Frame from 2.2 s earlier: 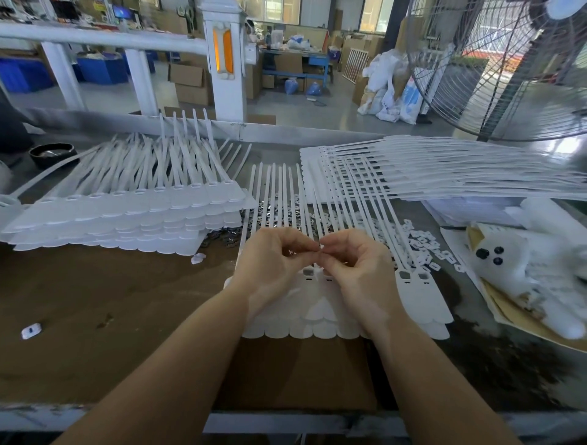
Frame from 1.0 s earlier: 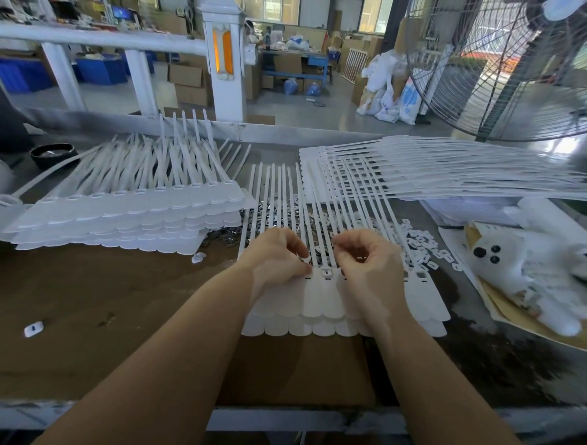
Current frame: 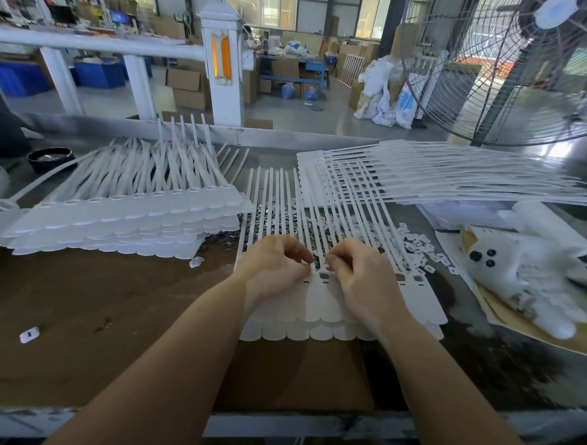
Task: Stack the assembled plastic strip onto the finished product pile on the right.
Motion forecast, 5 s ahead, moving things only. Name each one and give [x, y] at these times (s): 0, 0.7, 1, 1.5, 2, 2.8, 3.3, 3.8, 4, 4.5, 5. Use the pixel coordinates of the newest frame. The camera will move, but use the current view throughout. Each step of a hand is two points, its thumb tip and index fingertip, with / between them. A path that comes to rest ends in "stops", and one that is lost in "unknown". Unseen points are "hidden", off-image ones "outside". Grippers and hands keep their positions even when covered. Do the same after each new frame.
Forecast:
left hand: [313, 264]/[316, 260] [326, 259]/[322, 264] [322, 262]/[316, 266] stops
right hand: [328, 252]/[325, 258] [325, 261]/[316, 259] [331, 258]/[320, 256] [324, 262]/[321, 265] [326, 261]/[319, 268] [323, 268]/[325, 264] [398, 242]/[383, 234] [424, 251]/[410, 244] [432, 245]/[417, 241] [324, 275]/[309, 272] [334, 267]/[325, 266]

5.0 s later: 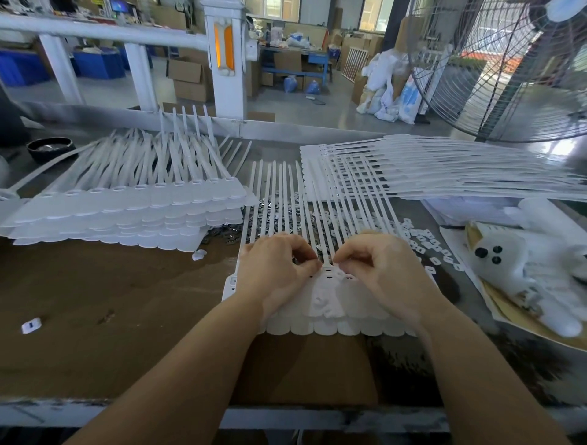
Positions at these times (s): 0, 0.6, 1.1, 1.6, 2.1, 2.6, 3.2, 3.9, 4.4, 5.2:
small white plastic cap: [336, 264] [352, 258] [346, 258] [347, 269] stops
small white plastic cap: [338, 274] [338, 274] [338, 274] [338, 274] [338, 274] [333, 261] [365, 258] [365, 268] [366, 270] hidden
small white plastic cap: [320, 303] [320, 303] [320, 303] [320, 303] [320, 303] [320, 303] [320, 303] [320, 303] [320, 303] [322, 291]
left hand: [323, 254]/[316, 258] [323, 255]/[316, 259] [344, 266]/[352, 257] [335, 260]/[335, 261] [329, 256]/[334, 258] [324, 250]/[327, 254] [333, 264]/[333, 264] [333, 266]/[332, 265] [334, 265]/[331, 266] [328, 264]/[330, 267]
right hand: [339, 262]/[330, 260] [354, 253]/[347, 244] [345, 254]/[340, 248] [345, 261]/[340, 261] [346, 269]/[339, 264] [327, 265]/[318, 251] [367, 253]/[362, 248] [365, 259]/[359, 265] [362, 264]/[360, 260] [319, 295]/[311, 292]

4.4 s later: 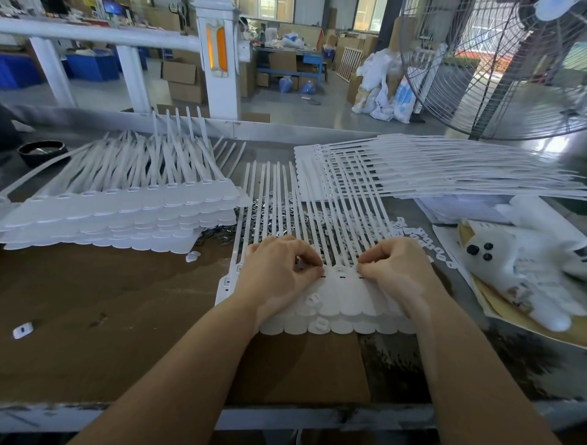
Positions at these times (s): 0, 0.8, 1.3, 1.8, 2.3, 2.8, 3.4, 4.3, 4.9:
small white plastic cap: [313, 300] [314, 291] [324, 288] [324, 288] [324, 288] [324, 288] [324, 288] [363, 261] [386, 263]
right hand: [355, 263]/[353, 259] [312, 294]/[304, 292] [328, 266]/[328, 269] [373, 253]/[368, 246] [371, 258]/[367, 259] [369, 268]/[367, 265] [346, 260]/[339, 255] [359, 260]/[355, 251] [389, 257]/[378, 255]

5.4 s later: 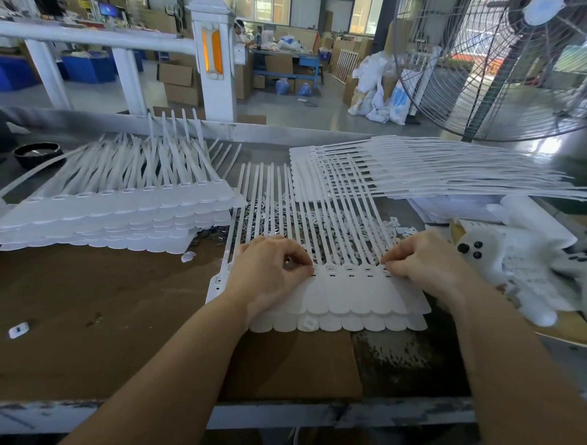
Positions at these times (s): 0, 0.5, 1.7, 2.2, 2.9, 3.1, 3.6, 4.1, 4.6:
small white plastic cap: [310, 323] [310, 323] [306, 319] [313, 299] [366, 258] [391, 250] [402, 263] stops
right hand: [387, 259]/[379, 260] [383, 268]/[380, 265] [293, 319]/[292, 315] [309, 295]/[305, 299] [367, 255]/[359, 254] [390, 251]/[389, 247] [401, 257]/[398, 262] [400, 264]/[399, 265] [401, 263]/[398, 265]

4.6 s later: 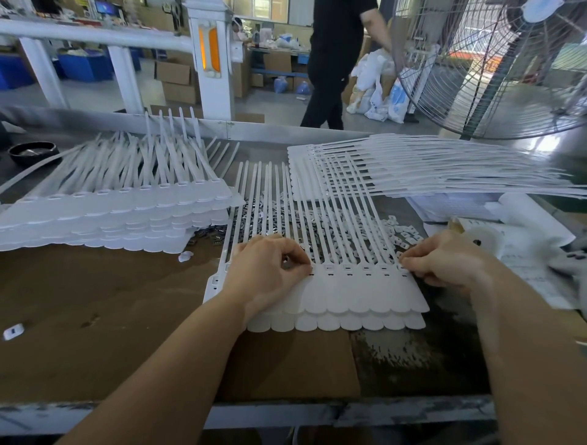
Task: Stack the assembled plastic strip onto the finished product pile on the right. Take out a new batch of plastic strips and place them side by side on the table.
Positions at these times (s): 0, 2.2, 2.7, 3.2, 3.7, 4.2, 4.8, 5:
white plastic seal strip sheet: [126, 189] [124, 188] [122, 182] [126, 178] [175, 205] [238, 238] [318, 238] [326, 252]
left hand: [313, 263]/[311, 265] [190, 196]/[183, 184] [188, 186]/[179, 179] [189, 186]/[180, 177] [257, 220]/[252, 204] [307, 260]/[297, 238] [290, 257]/[264, 232] [265, 242]/[249, 221]
right hand: [400, 262]/[397, 263] [315, 245]/[315, 246] [316, 246]/[315, 248] [317, 247]/[315, 248] [328, 221]/[320, 219] [336, 228]/[340, 214] [404, 252]/[412, 233] [412, 264]/[410, 233]

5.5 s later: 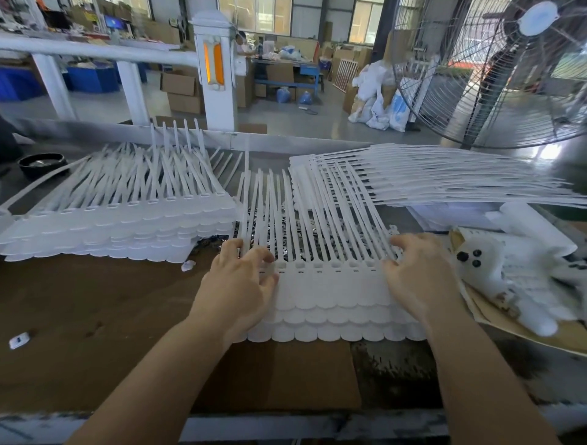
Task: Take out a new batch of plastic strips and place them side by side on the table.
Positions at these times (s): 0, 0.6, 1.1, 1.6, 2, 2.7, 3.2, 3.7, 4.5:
bunch of small metal clips: hidden hidden hidden hidden hidden hidden hidden [269, 243] [288, 295]
left hand: [278, 265]/[273, 247] [268, 256]/[274, 254] [239, 233]/[239, 218] [242, 228]/[241, 220] [211, 244]/[235, 215] [218, 237]/[242, 221] [208, 241]/[234, 224] [269, 238]/[281, 235] [290, 280]/[297, 262]
right hand: [390, 255]/[390, 236] [297, 248]/[307, 252] [299, 250]/[307, 253] [300, 248]/[308, 254] [304, 250]/[313, 257] [306, 251]/[314, 257] [306, 249]/[316, 257] [306, 249]/[316, 256] [308, 257]/[300, 253]

